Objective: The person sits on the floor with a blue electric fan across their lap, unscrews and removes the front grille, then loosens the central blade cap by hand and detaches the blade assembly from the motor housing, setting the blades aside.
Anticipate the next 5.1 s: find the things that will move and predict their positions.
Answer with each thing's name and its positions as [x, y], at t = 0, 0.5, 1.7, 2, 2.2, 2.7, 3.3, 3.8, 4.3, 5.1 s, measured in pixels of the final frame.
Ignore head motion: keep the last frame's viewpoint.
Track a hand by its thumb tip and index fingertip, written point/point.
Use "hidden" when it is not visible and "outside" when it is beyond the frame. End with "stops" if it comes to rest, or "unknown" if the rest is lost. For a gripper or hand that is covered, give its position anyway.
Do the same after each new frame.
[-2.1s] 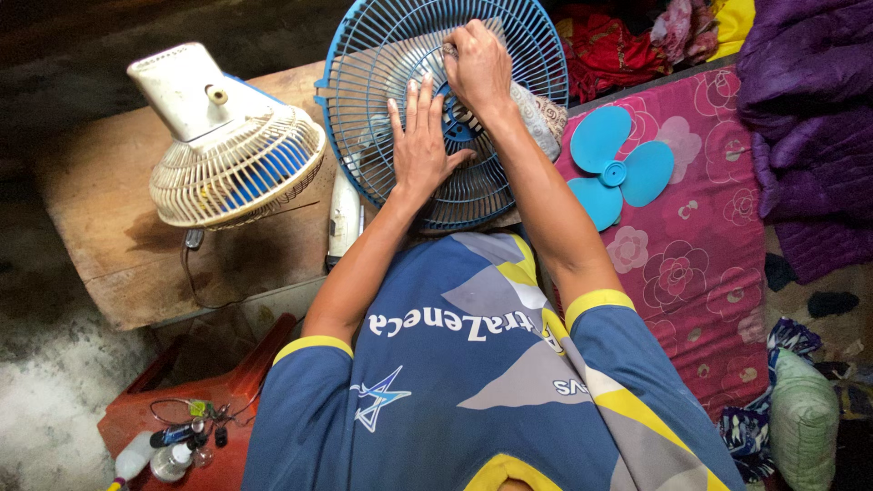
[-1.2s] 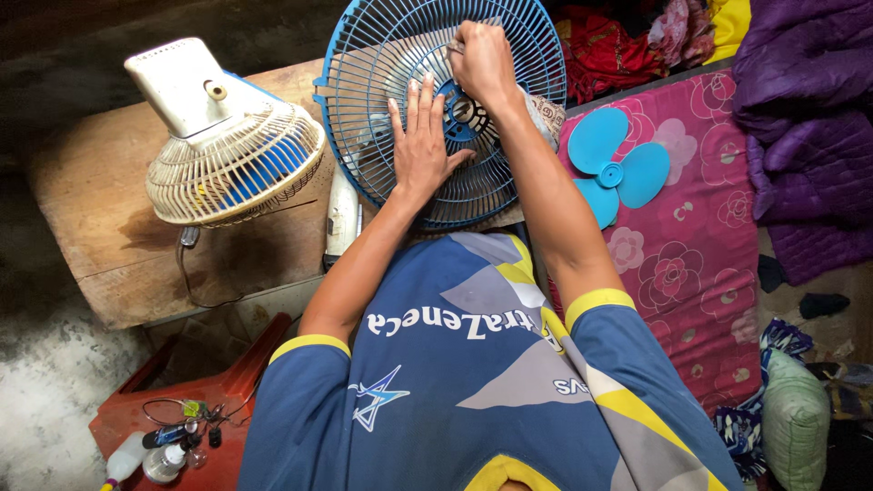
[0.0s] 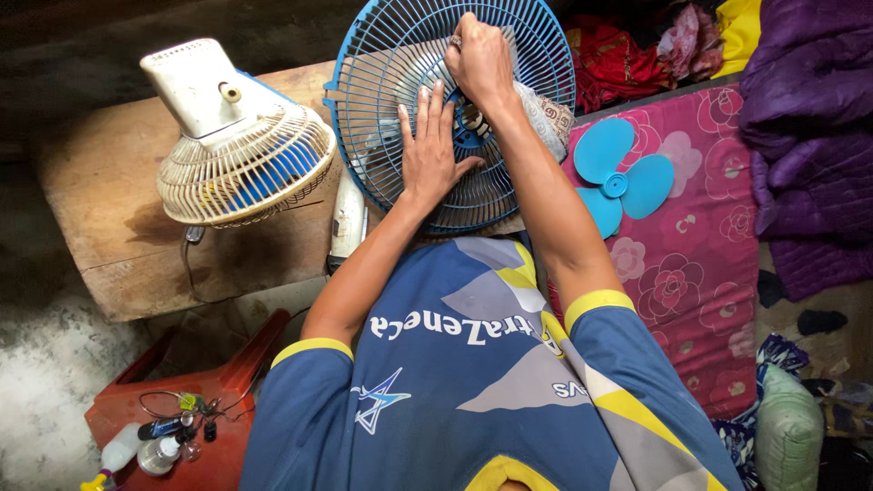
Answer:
grey-white patterned cleaning cloth: [546, 120] [555, 117] [556, 116] [551, 113] [553, 115] [545, 117] [547, 116] [554, 119] [554, 118] [560, 131]
right hand: [451, 36]/[460, 30] [457, 37]/[462, 36] [455, 51]/[459, 45] [446, 42]/[450, 36] [449, 43]/[447, 41] [436, 55]/[442, 39] [445, 45]/[449, 44] [446, 70]/[445, 69] [458, 55]/[460, 51] [489, 110]/[489, 104]

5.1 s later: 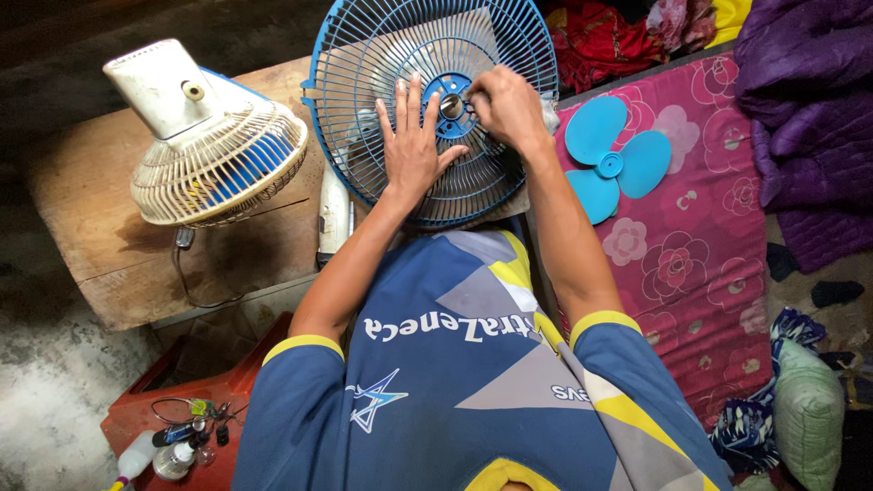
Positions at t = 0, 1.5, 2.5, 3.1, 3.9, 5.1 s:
blue wire fan grille: [435, 98] [434, 116] [429, 124] [428, 119] [434, 120] [441, 124]
grey-white patterned cleaning cloth: [548, 113] hidden [556, 98] [492, 96] [571, 81] [565, 95]
left hand: [467, 149]/[433, 92] [491, 158]/[453, 130] [486, 160]/[446, 136] [485, 166]/[444, 144] [491, 175]/[452, 150] [496, 181]/[464, 149]
right hand: [475, 98]/[474, 91] [522, 101]/[522, 89] [496, 111]/[480, 98] [497, 93]/[491, 81] [510, 73]/[500, 63] [496, 89]/[497, 77]

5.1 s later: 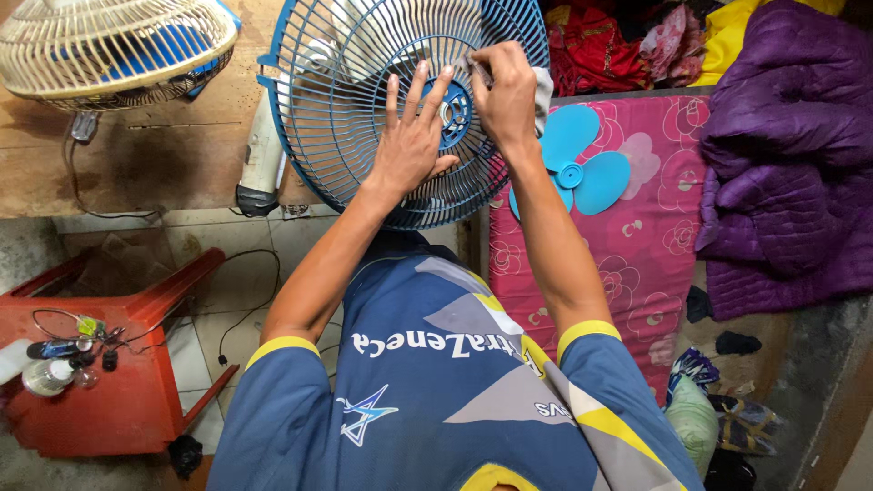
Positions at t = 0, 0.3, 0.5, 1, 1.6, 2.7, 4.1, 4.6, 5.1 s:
blue wire fan grille: [413, 89] [423, 98] [424, 101] [426, 103] [425, 102] [433, 95] [437, 98] [430, 95] [427, 93]
grey-white patterned cleaning cloth: [542, 93] [555, 92] [546, 77] [545, 76] [549, 71] [555, 68] [545, 118] [543, 107] [536, 109]
left hand: [457, 163]/[431, 121] [456, 172]/[433, 117] [457, 174]/[433, 130] [457, 178]/[438, 142] [456, 179]/[436, 144] [464, 166]/[449, 115] [446, 174]/[451, 130] [443, 170]/[444, 133] [452, 141]/[448, 127]
right hand: [476, 67]/[479, 54] [506, 26]/[510, 14] [460, 49]/[457, 33] [470, 31]/[472, 18] [479, 23]/[480, 6] [484, 70]/[483, 57] [468, 45]/[475, 35] [448, 87]/[456, 72] [457, 63]/[457, 55]

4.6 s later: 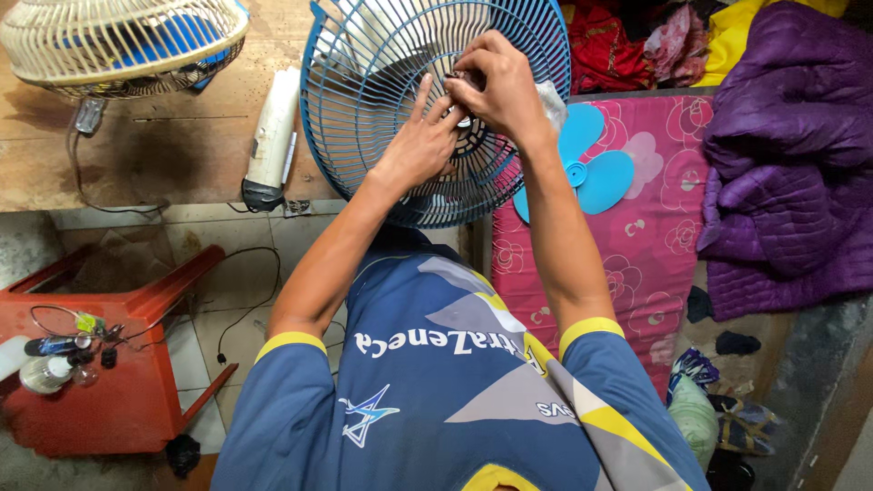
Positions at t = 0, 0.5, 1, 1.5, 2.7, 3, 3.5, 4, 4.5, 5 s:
blue wire fan grille: [435, 93] [432, 90] [442, 92] [439, 89] [430, 88] [431, 88] [428, 87] [424, 87] [433, 81] [420, 78]
left hand: [447, 167]/[448, 131] [456, 139]/[453, 124] [456, 163]/[452, 132] [460, 142]/[453, 133] [454, 135]/[452, 120] [455, 136]/[451, 123] [455, 134]/[456, 120] [449, 140]/[442, 130] [444, 158]/[438, 124] [449, 152]/[439, 110]
right hand: [455, 83]/[462, 69] [464, 60]/[463, 52] [490, 30]/[499, 31] [469, 50]/[477, 49] [469, 73]/[475, 69] [471, 64]/[480, 62] [475, 66]/[481, 66] [480, 68]/[489, 64] [472, 80]/[480, 74] [480, 103]/[476, 94]

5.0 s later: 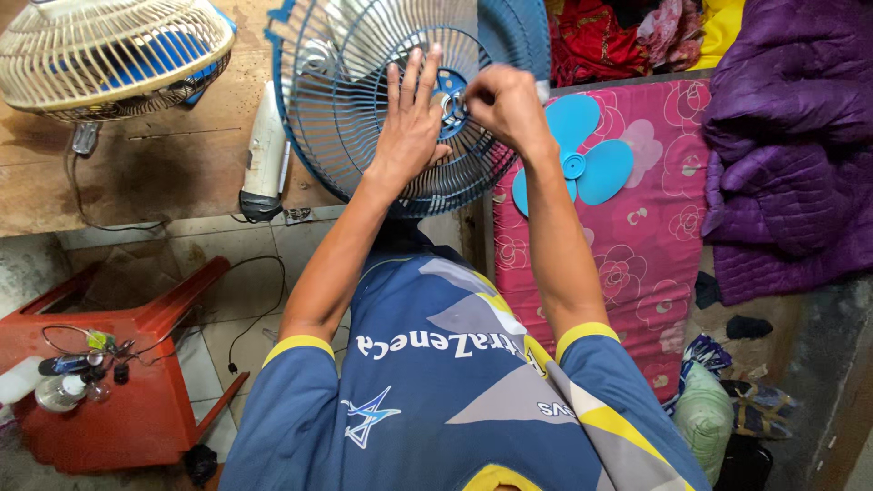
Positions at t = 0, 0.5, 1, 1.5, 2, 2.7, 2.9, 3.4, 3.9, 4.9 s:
blue wire fan grille: [412, 78] [407, 80] [411, 74] [408, 76] [405, 78] [404, 83] [404, 78] [404, 74] [394, 72] [405, 76]
grey-white patterned cleaning cloth: [542, 93] [542, 97] [543, 102] [544, 107] [542, 102] [495, 85] [481, 80] [554, 87] [550, 84] [543, 78]
left hand: [445, 150]/[433, 109] [458, 142]/[434, 108] [461, 135]/[437, 94] [462, 140]/[434, 108] [459, 141]/[431, 108] [459, 145]/[429, 116] [455, 143]/[426, 113] [456, 141]/[428, 113] [450, 142]/[426, 94] [455, 149]/[431, 103]
right hand: [473, 100]/[469, 91] [479, 129]/[474, 121] [489, 75]/[493, 68] [474, 80]/[477, 69] [481, 77]/[474, 57] [476, 87]/[470, 83] [486, 76]/[484, 66] [489, 78]/[482, 69] [491, 75]/[481, 68] [490, 84]/[481, 82]

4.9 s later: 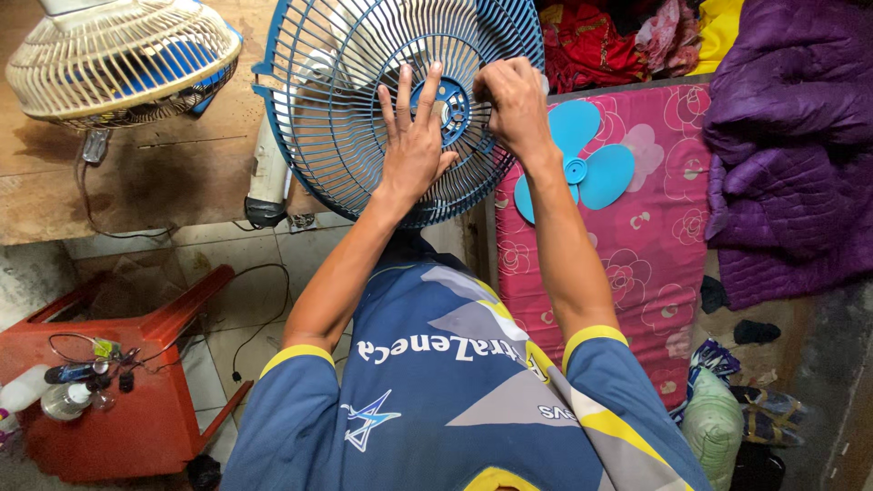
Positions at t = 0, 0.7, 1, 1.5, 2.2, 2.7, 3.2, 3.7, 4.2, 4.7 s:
blue wire fan grille: [406, 85] [405, 89] [397, 93] [404, 95] [392, 86] [389, 83] [386, 81] [389, 81] [388, 79] [396, 80]
grey-white patterned cleaning cloth: [543, 85] [543, 87] [491, 83] [499, 83] [489, 109] [482, 126] [475, 122] [471, 134] [472, 150] [471, 156]
left hand: [457, 155]/[433, 111] [456, 159]/[435, 114] [454, 154]/[426, 126] [459, 158]/[432, 128] [455, 139]/[426, 118] [455, 140]/[426, 119] [457, 134]/[426, 112] stops
right hand: [491, 91]/[482, 89] [486, 94]/[480, 90] [506, 82]/[501, 72] [499, 73]/[510, 64] [491, 79]/[489, 61] [486, 121]/[488, 114] [482, 116]/[488, 111] [465, 115]/[467, 107] [457, 117]/[452, 110] [447, 126]/[451, 120]

